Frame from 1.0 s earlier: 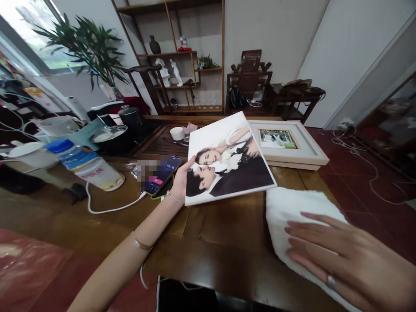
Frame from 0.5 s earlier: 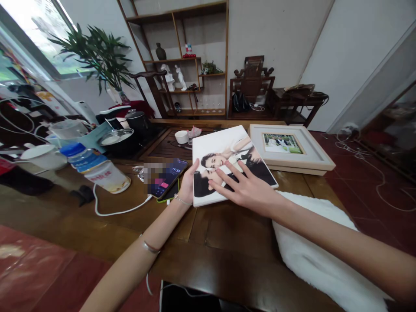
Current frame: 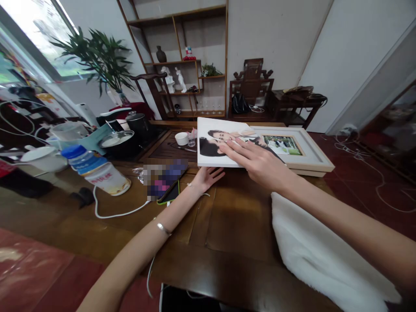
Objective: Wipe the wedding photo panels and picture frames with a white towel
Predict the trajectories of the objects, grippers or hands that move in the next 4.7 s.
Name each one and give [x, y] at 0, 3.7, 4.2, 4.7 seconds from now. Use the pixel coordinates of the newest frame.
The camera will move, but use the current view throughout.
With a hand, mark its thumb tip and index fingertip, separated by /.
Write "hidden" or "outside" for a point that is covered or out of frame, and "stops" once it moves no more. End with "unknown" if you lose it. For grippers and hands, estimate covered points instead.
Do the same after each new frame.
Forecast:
white wedding portrait panel: [235, 146] [228, 153] stops
white towel: [325, 256] [381, 235] [359, 226] [347, 240]
dark wedding photo panel: hidden [244, 229] [266, 220] [266, 220]
left hand: [212, 163]/[216, 159] [202, 224]/[196, 196] [240, 217]/[240, 205] [282, 221]/[267, 214]
right hand: [248, 158]/[221, 149] [398, 223]/[381, 199] [365, 216]/[356, 193] [367, 256]/[336, 208]

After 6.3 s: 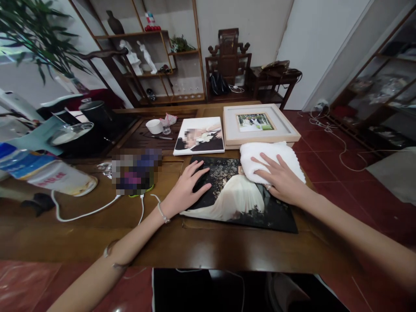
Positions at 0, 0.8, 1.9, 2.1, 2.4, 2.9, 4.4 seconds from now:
white towel: [272, 166] [255, 166] [257, 169] [251, 210] [250, 188] [250, 207] [261, 170]
right hand: [272, 182]/[252, 174] [255, 185]/[236, 179] [253, 190]/[237, 184] [247, 245]/[235, 242] [252, 217]/[233, 210] [237, 238]/[228, 234] [255, 193]/[240, 184]

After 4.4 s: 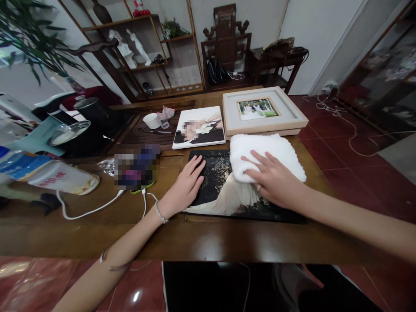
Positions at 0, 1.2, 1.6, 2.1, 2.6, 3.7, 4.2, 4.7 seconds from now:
white towel: [265, 159] [253, 200] [264, 159] [261, 176] [258, 204] [277, 157] [269, 180] [276, 163]
right hand: [260, 183]/[244, 175] [251, 241]/[238, 234] [256, 183]/[241, 173] [256, 206]/[240, 196] [248, 245]/[239, 238] [269, 176]/[254, 168] [266, 216]/[252, 208] [269, 190]/[254, 182]

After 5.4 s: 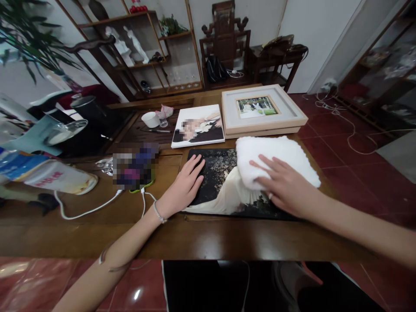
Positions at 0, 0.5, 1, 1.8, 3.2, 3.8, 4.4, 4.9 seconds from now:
white towel: [276, 162] [261, 171] [248, 204] [247, 202] [251, 179] [260, 163] [256, 179] [253, 174]
right hand: [270, 191]/[254, 184] [264, 200]/[246, 194] [248, 247]/[245, 244] [252, 245]/[242, 239] [247, 215]/[235, 206] [257, 190]/[242, 183] [253, 219]/[238, 207] [250, 207]/[235, 198]

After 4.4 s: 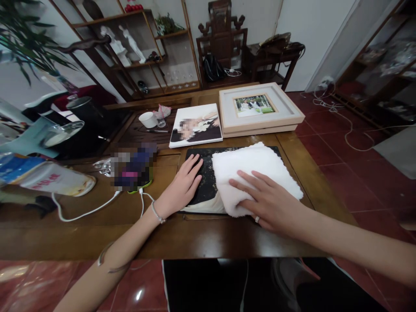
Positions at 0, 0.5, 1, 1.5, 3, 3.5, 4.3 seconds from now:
white towel: [254, 178] [251, 172] [252, 173] [252, 173] [246, 167] [243, 171] [244, 170]
right hand: [251, 217]/[236, 205] [248, 205]/[233, 196] [249, 206]/[235, 197] [249, 206]/[234, 197] [244, 200]/[229, 191] [244, 204]/[227, 197] [243, 203]/[228, 195]

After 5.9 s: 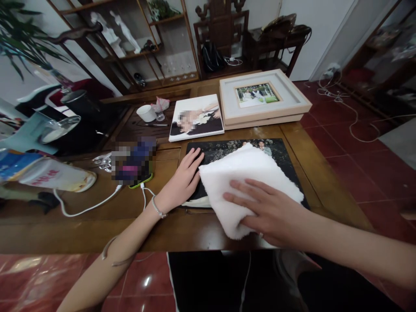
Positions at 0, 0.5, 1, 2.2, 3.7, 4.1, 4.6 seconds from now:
white towel: [247, 187] [260, 151] [238, 183] [240, 193] [249, 166] [235, 227] [232, 189]
left hand: [201, 171]/[207, 154] [203, 170]/[206, 155] [201, 168]/[209, 162] [203, 170]/[209, 159] [203, 170]/[209, 160] [204, 170]/[208, 158] [205, 179]/[209, 160]
right hand: [253, 228]/[240, 222] [258, 177]/[242, 173] [240, 222]/[223, 214] [256, 231]/[238, 230] [266, 195]/[247, 198] [247, 265]/[248, 268] [261, 218]/[245, 225]

